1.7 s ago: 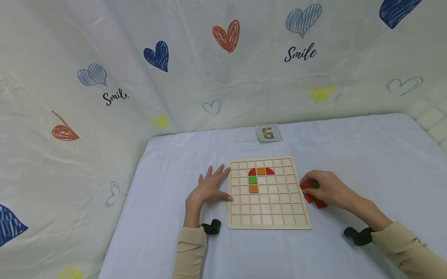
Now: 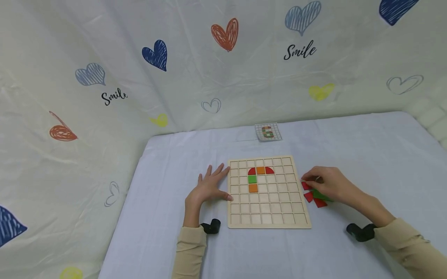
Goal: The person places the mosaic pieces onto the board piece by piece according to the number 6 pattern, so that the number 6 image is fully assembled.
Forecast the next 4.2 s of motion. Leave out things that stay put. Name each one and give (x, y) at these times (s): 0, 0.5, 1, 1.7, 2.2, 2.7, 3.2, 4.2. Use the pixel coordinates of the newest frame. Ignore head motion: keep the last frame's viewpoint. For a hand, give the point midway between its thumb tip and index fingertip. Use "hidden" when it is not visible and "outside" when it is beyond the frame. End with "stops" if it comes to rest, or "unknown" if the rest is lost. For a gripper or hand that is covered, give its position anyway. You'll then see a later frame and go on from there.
green square tile: (316, 184) (316, 184) (317, 183) (309, 181) (298, 181) (288, 182) (277, 184) (262, 188)
right hand: (311, 183) (323, 185) (321, 185) (314, 182) (305, 183) (295, 184) (284, 185) (269, 189)

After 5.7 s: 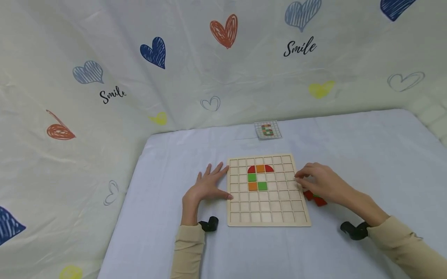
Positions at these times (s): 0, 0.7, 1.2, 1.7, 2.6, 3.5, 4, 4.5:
red quarter-circle tile: (306, 184) (306, 184) (306, 184) (306, 183) (304, 181) (282, 182) (272, 185) (271, 186)
right hand: (303, 182) (321, 188) (322, 193) (311, 188) (309, 183) (287, 181) (277, 183) (275, 184)

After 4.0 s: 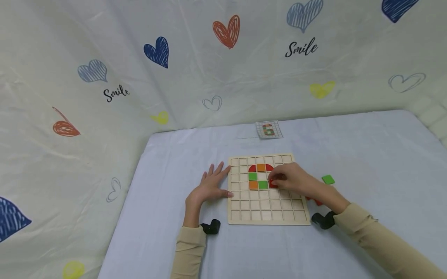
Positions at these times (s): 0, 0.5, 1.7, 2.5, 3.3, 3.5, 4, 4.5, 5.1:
green square tile: hidden hidden hidden (318, 191) (316, 188) (314, 188) (300, 188) (286, 192) (275, 193)
right hand: (278, 182) (276, 183) (303, 186) (323, 194) (319, 190) (319, 188) (307, 187) (294, 194) (282, 196)

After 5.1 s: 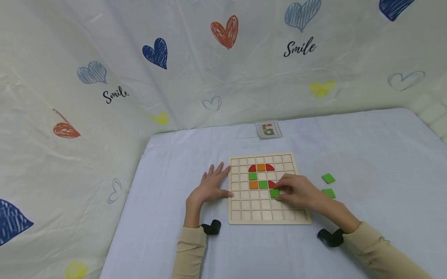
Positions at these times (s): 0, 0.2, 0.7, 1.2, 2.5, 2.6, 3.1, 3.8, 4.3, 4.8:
red quarter-circle tile: hidden hidden hidden hidden (309, 192) (308, 192) (312, 193) (307, 192) (290, 201) (278, 204)
right hand: (281, 195) (281, 196) (284, 195) (303, 192) (316, 195) (315, 196) (315, 197) (310, 193) (294, 201) (283, 203)

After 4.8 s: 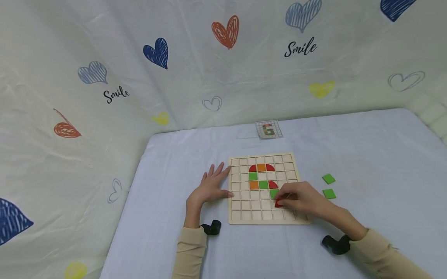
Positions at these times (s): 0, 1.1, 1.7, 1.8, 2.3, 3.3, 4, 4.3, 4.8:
green square tile: (329, 179) (329, 179) (329, 179) (329, 179) (329, 179) (329, 178) (324, 177) (318, 175) (309, 175)
right hand: (283, 203) (283, 204) (300, 185) (304, 183) (330, 175) (333, 180) (328, 178) (325, 177) (317, 177)

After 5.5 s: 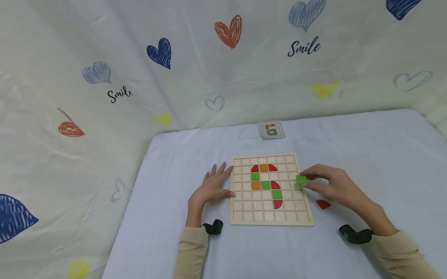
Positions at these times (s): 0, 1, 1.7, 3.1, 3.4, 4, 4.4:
green square tile: (301, 180) (276, 198) (267, 204) stops
right hand: (308, 182) (283, 200) (274, 207) (275, 207) (275, 206) (300, 203) (313, 205)

